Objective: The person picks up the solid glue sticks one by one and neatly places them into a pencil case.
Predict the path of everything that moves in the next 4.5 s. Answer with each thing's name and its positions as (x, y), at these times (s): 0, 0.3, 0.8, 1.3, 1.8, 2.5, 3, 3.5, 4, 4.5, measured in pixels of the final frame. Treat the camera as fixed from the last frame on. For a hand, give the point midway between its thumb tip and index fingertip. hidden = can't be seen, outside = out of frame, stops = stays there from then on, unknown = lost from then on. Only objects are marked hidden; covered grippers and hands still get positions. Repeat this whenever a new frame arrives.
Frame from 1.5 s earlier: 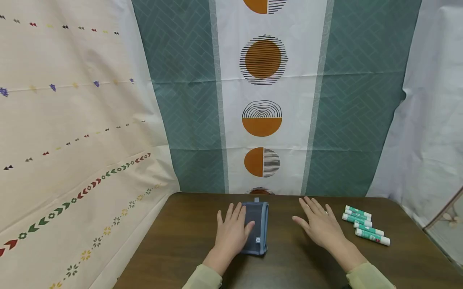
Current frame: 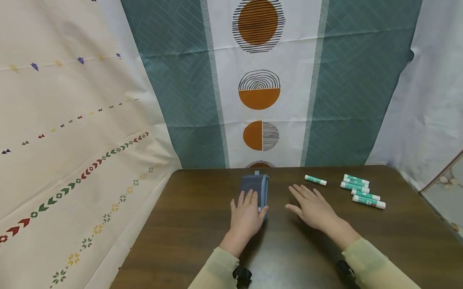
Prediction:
blue mesh zipper pencil case: (255, 196) (255, 196) (255, 196) (255, 196) (253, 193) (252, 190) stops
left hand: (260, 201) (259, 204) (259, 205) (260, 206) (257, 205) (254, 204) (255, 205) (254, 210) stops
right hand: (287, 198) (280, 204) (273, 209) (270, 206) (266, 208) unknown

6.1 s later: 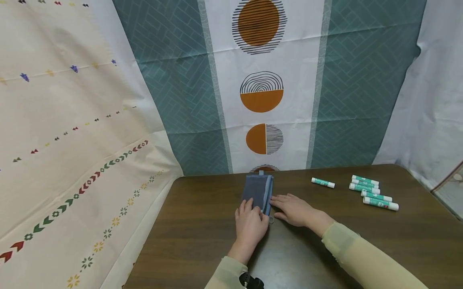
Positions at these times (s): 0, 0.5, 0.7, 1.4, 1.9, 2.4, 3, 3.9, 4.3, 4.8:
green and white glue stick: (323, 182) (323, 182) (323, 182) (323, 182) (323, 182) (323, 182) (323, 182) (319, 181) (311, 184) (296, 189)
right hand: (271, 209) (270, 210) (271, 210) (302, 192) (321, 185) (329, 184) (331, 188) (328, 187) (319, 190) (303, 194)

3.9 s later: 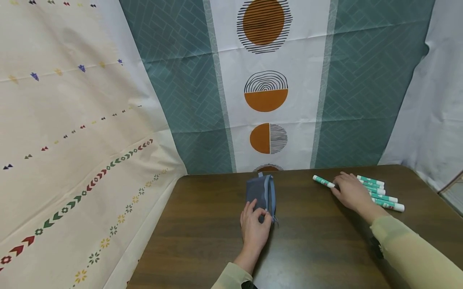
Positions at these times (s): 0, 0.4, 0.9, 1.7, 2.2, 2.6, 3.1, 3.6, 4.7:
green and white glue stick: (323, 181) (315, 184) (300, 189) (279, 199) (271, 205) (267, 206) (264, 207) stops
right hand: (332, 187) (323, 190) (307, 194) (285, 202) (277, 206) (273, 206) (270, 207) (269, 208) (268, 212)

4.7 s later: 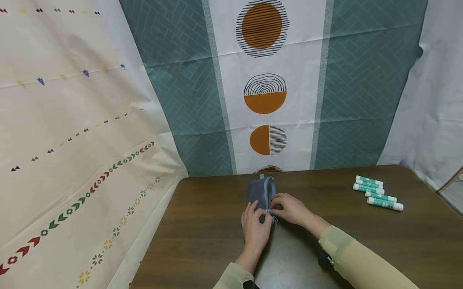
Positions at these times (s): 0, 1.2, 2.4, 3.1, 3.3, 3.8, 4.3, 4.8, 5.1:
right hand: (269, 212) (276, 207) (321, 197) (345, 194) (353, 191) (372, 192) (388, 193) (395, 196) (394, 199)

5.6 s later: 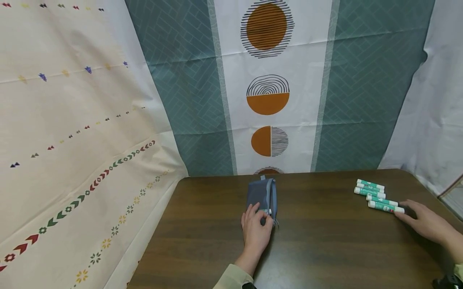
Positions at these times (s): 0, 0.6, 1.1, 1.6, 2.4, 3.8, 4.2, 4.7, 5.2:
green and white glue stick: (386, 207) (386, 207) (386, 208) (386, 208) (384, 207) (350, 199) (335, 199) (318, 200) (302, 199)
right hand: (397, 208) (397, 211) (399, 215) (399, 215) (397, 213) (361, 205) (345, 204) (327, 203) (311, 202)

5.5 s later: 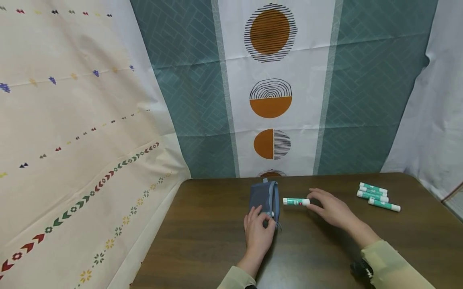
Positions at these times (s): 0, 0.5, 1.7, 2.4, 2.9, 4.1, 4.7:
green and white glue stick: (297, 201) (287, 203) (272, 210) (268, 211) (267, 212) stops
right hand: (305, 204) (296, 206) (279, 214) (276, 214) (275, 213) (272, 213) (282, 209)

